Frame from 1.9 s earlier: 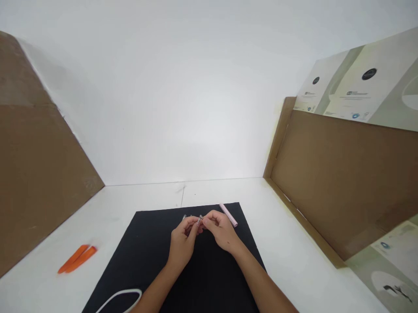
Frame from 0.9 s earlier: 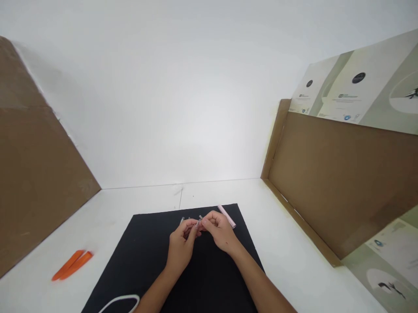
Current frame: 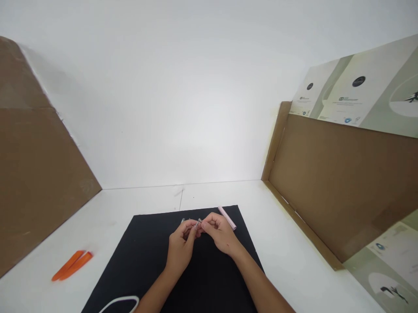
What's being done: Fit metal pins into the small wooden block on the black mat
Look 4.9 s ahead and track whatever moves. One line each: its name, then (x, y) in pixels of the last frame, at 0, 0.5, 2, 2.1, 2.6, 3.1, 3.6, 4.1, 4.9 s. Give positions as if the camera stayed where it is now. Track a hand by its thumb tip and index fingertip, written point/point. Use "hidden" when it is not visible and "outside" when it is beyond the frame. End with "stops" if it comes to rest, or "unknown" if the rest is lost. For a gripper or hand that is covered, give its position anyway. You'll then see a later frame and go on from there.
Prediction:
right hand: (202, 222)/(202, 226) (205, 216)/(206, 222) (200, 225)/(202, 228) (200, 227)/(201, 230) (202, 219)/(203, 224) (201, 224)/(199, 228) (207, 215)/(203, 226) (201, 225)/(200, 235) (201, 227)/(200, 237)

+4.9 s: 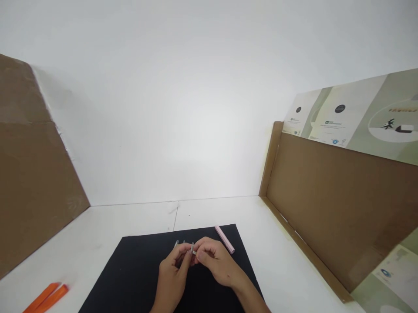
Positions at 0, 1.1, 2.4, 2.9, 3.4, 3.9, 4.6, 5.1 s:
small thin metal tool: (195, 252) (197, 247) (196, 251) (198, 242) (196, 250) (197, 247) (198, 243) (196, 249)
right hand: (197, 253)/(195, 265) (200, 244)/(196, 256) (197, 249)/(195, 261) (200, 240)/(198, 253) (198, 249)/(195, 261) (198, 245)/(195, 256) (200, 242)/(195, 252) (199, 249)/(195, 259)

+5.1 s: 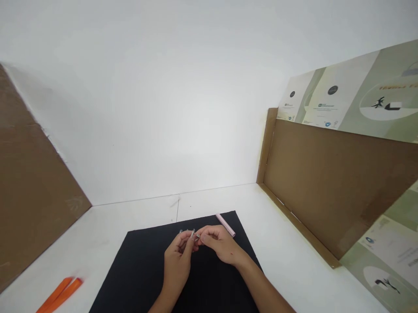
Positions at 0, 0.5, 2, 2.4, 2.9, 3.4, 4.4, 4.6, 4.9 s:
small thin metal tool: (198, 237) (197, 237) (201, 229) (198, 237) (208, 222) (207, 223) (208, 220) stops
left hand: (195, 236)/(196, 235) (196, 239)/(197, 236) (198, 239)/(200, 237) (196, 239)/(197, 236) (197, 239)/(198, 238) (192, 239)/(196, 241) (203, 251)/(203, 244) stops
right hand: (201, 236)/(198, 245) (199, 237)/(198, 245) (203, 229)/(201, 239) (201, 237)/(199, 243) (210, 222)/(205, 229) (209, 223)/(205, 230) (211, 220)/(207, 227) stops

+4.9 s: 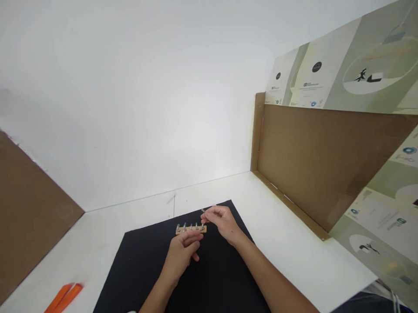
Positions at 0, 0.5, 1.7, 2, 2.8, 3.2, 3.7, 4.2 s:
metal pin with nail tip: (197, 225) (197, 225) (198, 230) (193, 224) (187, 225) stops
small thin metal tool: (203, 210) (202, 212) (210, 205) (208, 206) (200, 213) (198, 218) (194, 221) (191, 228)
left hand: (200, 241)/(202, 233) (201, 246)/(202, 227) (199, 234)/(198, 230) (195, 228)/(194, 227) (188, 226)/(190, 223) (192, 228)/(192, 224) stops
right hand: (205, 211)/(202, 217) (204, 213)/(201, 220) (210, 204)/(208, 212) (208, 205)/(206, 213) (201, 213)/(199, 221) (199, 217)/(197, 225) (196, 221)/(195, 229) (194, 228)/(192, 235)

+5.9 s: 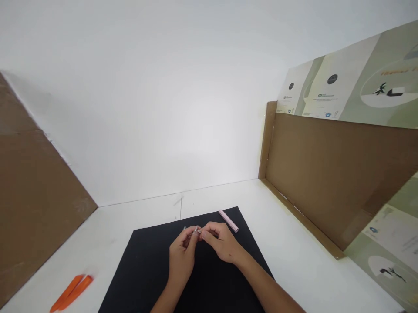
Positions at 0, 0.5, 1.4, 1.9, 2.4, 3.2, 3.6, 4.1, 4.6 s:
right hand: (202, 231)/(200, 239) (205, 226)/(202, 236) (204, 226)/(205, 234) (202, 232)/(202, 240) (205, 225)/(204, 233) (204, 233)/(201, 238) (205, 225)/(205, 232) (204, 232)/(203, 238) (204, 231)/(204, 238)

